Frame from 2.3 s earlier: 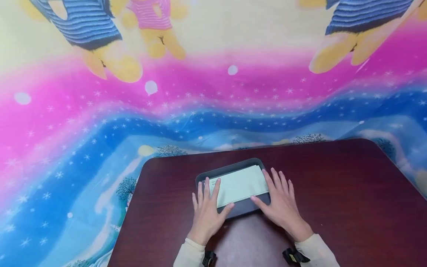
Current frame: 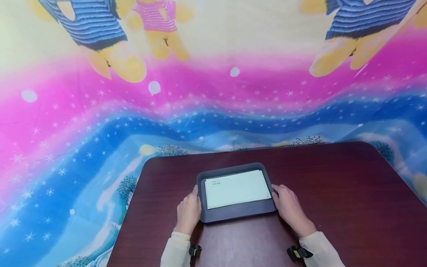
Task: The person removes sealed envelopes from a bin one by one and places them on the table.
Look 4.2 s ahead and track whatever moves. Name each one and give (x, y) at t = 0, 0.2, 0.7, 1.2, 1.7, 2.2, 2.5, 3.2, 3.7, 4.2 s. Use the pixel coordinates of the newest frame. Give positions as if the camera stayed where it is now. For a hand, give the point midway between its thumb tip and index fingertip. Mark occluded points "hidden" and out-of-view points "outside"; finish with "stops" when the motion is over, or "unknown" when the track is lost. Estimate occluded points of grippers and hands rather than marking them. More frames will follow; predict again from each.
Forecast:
right hand: (276, 190) (276, 193) (277, 197) (276, 199) (273, 184) (254, 180) (252, 184) (250, 186) stops

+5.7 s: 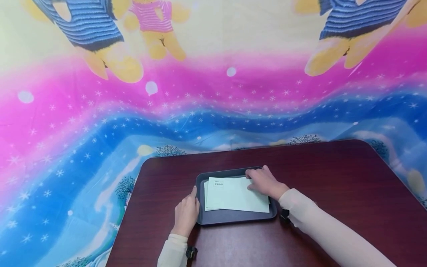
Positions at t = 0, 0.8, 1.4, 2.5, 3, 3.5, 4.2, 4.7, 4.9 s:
pale green envelope: (238, 194) (239, 195) (241, 194) (254, 189) (261, 185) (268, 182) (277, 179) (286, 180) (290, 181)
right hand: (251, 186) (249, 183) (251, 181) (267, 177) (276, 174) (284, 171) (296, 169) (307, 170) (310, 172)

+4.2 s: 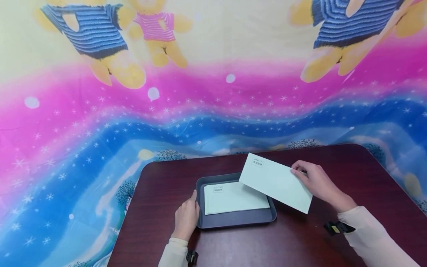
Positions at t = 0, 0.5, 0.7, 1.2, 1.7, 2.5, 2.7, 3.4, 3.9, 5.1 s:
pale green envelope: (276, 182) (284, 183) (288, 184) (295, 183) (304, 184) (312, 188) (313, 189) stops
right hand: (295, 172) (305, 174) (308, 175) (316, 175) (326, 178) (334, 184) (333, 184) (335, 187) (334, 189) (298, 178)

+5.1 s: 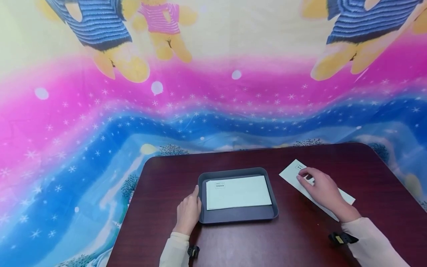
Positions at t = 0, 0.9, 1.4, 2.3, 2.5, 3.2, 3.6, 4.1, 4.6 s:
right hand: (301, 177) (253, 192) (246, 190) (247, 189) (248, 189) (247, 187) (248, 185) stops

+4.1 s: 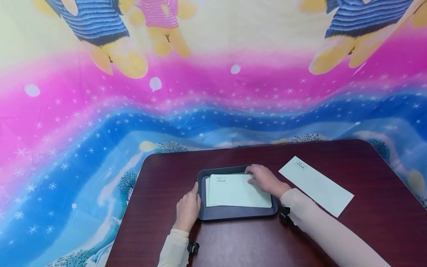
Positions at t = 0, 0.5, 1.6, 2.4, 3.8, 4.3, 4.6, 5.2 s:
pale green envelope: (240, 190) (240, 190) (241, 189) (242, 188) (248, 180) (257, 176) (262, 175) (276, 176)
right hand: (248, 179) (249, 179) (250, 177) (250, 175) (258, 167) (268, 163) (274, 162) (292, 164)

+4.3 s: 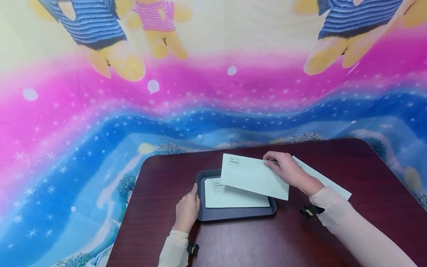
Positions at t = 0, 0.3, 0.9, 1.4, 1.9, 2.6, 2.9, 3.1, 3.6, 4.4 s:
pale green envelope: (255, 176) (260, 175) (274, 175) (286, 177) (299, 181) (314, 193) (316, 203) (317, 208) (317, 218) (318, 224)
right hand: (266, 163) (272, 162) (290, 163) (304, 166) (317, 171) (333, 185) (334, 193) (334, 199) (333, 212) (334, 219)

